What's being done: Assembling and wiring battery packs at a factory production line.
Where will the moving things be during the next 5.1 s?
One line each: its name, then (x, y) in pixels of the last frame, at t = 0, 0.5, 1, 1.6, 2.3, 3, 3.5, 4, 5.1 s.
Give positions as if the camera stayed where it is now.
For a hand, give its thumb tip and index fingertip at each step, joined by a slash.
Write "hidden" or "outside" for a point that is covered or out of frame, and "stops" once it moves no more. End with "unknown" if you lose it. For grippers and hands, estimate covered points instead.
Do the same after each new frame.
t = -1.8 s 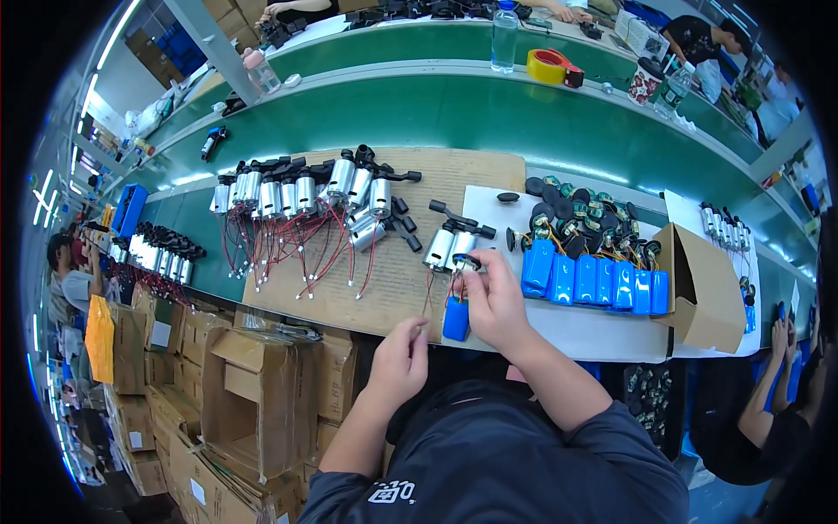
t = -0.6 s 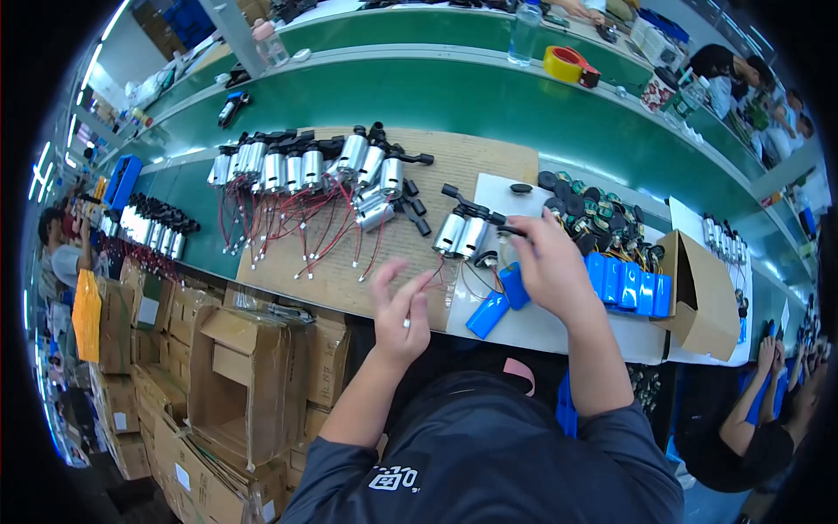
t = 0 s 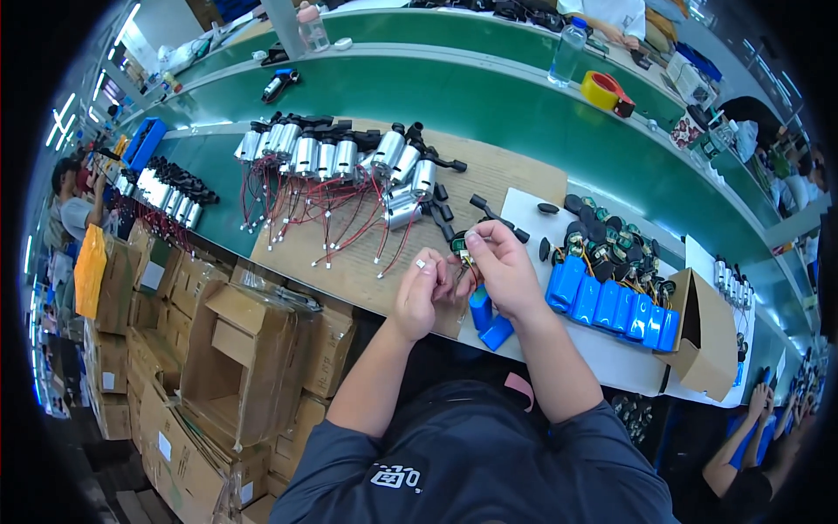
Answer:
blue battery pack with round circuit board: (481, 308) (472, 287) (475, 284) (476, 282) (480, 283) (460, 285) hidden hidden (477, 302)
pair of silver pump motors: (482, 245) (482, 245) (482, 245) (482, 245) (482, 245) (482, 245) (482, 245) (482, 245) (498, 236)
left hand: (424, 264)/(443, 270) (446, 277)/(454, 287) (463, 267)/(467, 273) (467, 262)/(474, 262) (474, 260)/(477, 258) (419, 273)/(425, 269) (414, 272)/(427, 278) (416, 274)/(429, 279) (514, 238)/(479, 198)
right hand: (468, 237)/(463, 237) (478, 243)/(469, 229) (480, 245)/(468, 227) (485, 245)/(474, 227) (487, 246)/(478, 231) (465, 268)/(468, 249) (451, 279)/(454, 262) unknown

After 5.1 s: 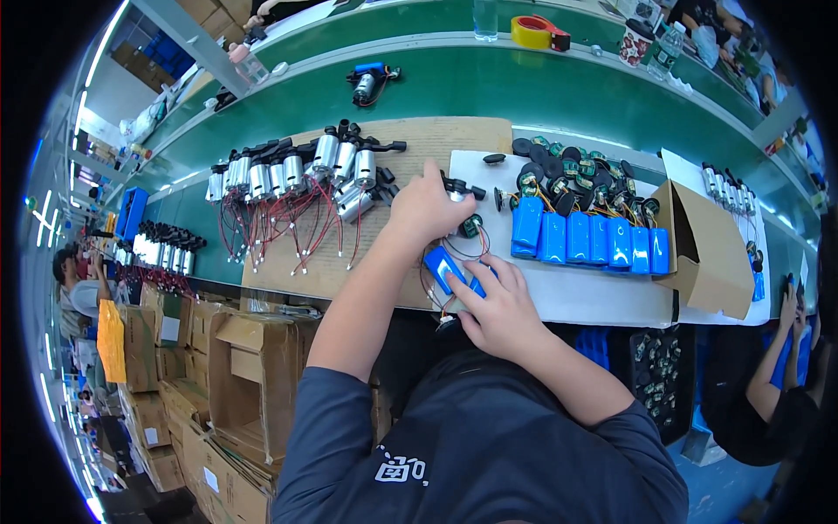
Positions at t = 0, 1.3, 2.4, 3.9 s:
blue battery pack with round circuit board: (469, 282) (545, 374) (755, 296) (752, 290)
blue battery pack with round circuit board: (444, 269) (526, 376) (762, 290) (758, 286)
pair of silver pump motors: (452, 200) (676, 111) (757, 204) (762, 199)
left hand: (468, 198)/(427, 169) (647, 4)/outside (767, 208)/(756, 193) (748, 204)/(743, 195)
right hand: (461, 310)/(458, 278) (537, 416)/(503, 374) (758, 282)/(761, 283) (765, 286)/(763, 287)

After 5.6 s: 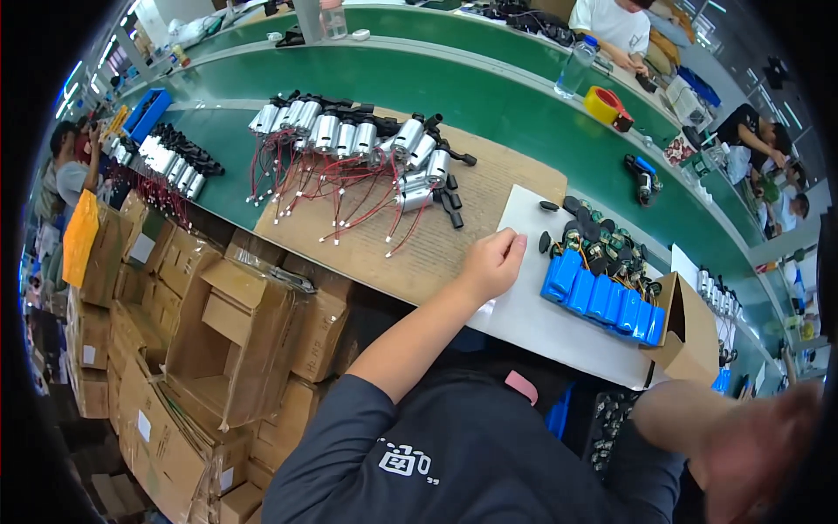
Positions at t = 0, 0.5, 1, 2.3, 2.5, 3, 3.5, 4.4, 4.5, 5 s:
silver pump motor with red wires: (409, 136) (421, 142) (421, 141) (446, 140) (476, 153) (474, 248) (510, 264) (502, 245) (509, 233) (508, 199)
silver pump motor with red wires: (439, 166) (439, 166) (439, 166) (439, 166) (423, 157) (414, 150) (482, 252) (478, 230) (486, 223) (490, 191)
blue battery pack with round circuit board: hidden hidden hidden hidden hidden hidden hidden (599, 250) (617, 249) (528, 284)
blue battery pack with round circuit board: hidden hidden hidden hidden hidden hidden hidden (595, 269) (597, 263) (513, 275)
left hand: (523, 240)/(519, 246) (431, 132)/(416, 109) (445, 135)/(426, 114) (398, 143)/(382, 123) (434, 146)/(419, 125) (428, 156)/(417, 123) (500, 281)/(519, 253) (505, 270)/(519, 247) (511, 263)/(523, 243) (465, 278)/(496, 278)

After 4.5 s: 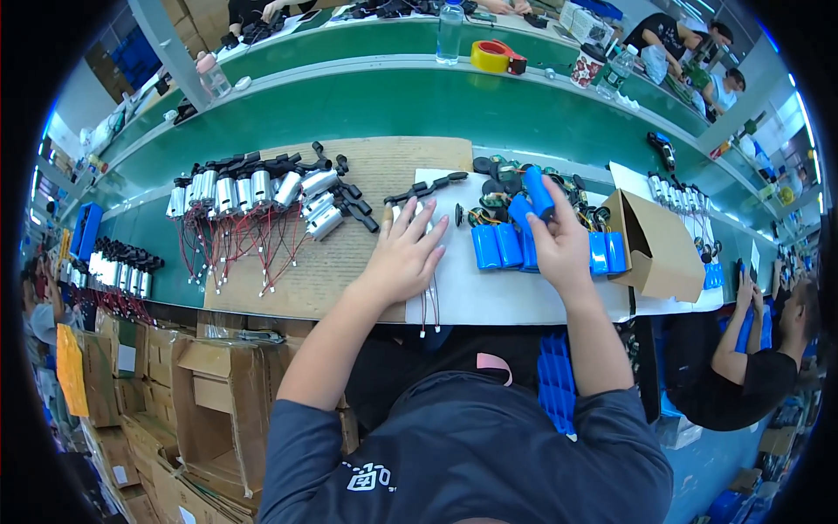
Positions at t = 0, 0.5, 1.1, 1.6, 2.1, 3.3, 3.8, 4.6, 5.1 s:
silver pump motor with red wires: (423, 220) (407, 189) stops
silver pump motor with red wires: (397, 220) (388, 188) stops
blue battery pack with round circuit board: (538, 191) (448, 265) (386, 376) (386, 335) (390, 310) (413, 298) stops
blue battery pack with round circuit board: (522, 214) (430, 261) (375, 359) (377, 308) (383, 281) (372, 270) (372, 269) (373, 253) (373, 252)
left hand: (438, 247)/(443, 223) (385, 282)/(420, 269) (366, 318)/(389, 332) (377, 261)/(411, 290) (387, 236)/(403, 255) (383, 251)/(383, 247) (387, 248)/(385, 244) (392, 232)/(399, 240) (395, 232)/(400, 245)
right hand: (531, 220)/(539, 182) (448, 291)/(455, 246) (429, 279)/(440, 270) (405, 245)/(405, 246) (401, 244)/(394, 233) (405, 247)/(406, 239) (408, 241)/(406, 236) (412, 241)/(410, 239) (415, 242)/(411, 234)

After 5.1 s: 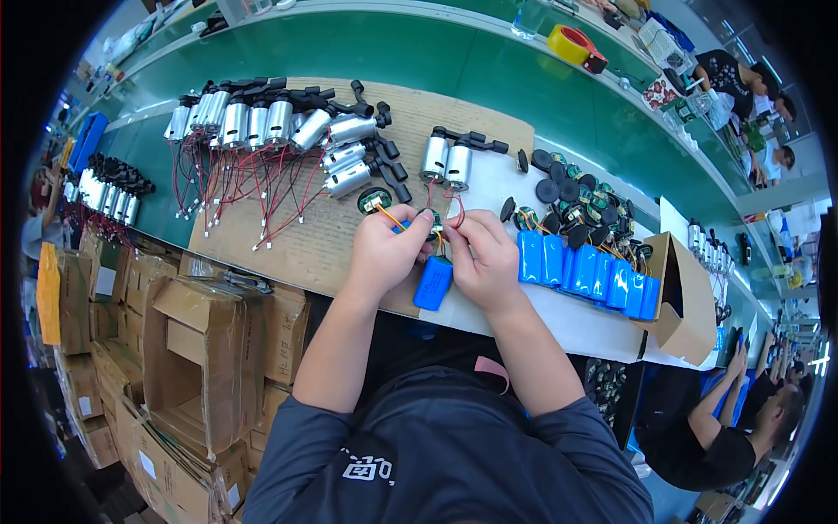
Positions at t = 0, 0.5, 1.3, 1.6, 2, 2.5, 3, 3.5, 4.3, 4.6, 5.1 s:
blue battery pack with round circuit board: (399, 228) (402, 228) (369, 264) (351, 342) (348, 286) (384, 255) (384, 249) (383, 259) (391, 254) stops
left hand: (430, 212)/(431, 227) (431, 215)/(431, 229) (369, 228)/(392, 239) (357, 286)/(389, 340) (316, 222)/(385, 276) (363, 192)/(407, 216) (364, 207)/(367, 188) (362, 215)/(368, 191) (369, 213)/(375, 191) stops
right hand: (452, 231)/(451, 221) (451, 234)/(449, 225) (476, 243)/(478, 236) (417, 281)/(409, 273) (393, 242)/(388, 240) (402, 210)/(393, 203) (406, 220)/(399, 206) (399, 220)/(396, 230) (396, 218)/(390, 235) stops

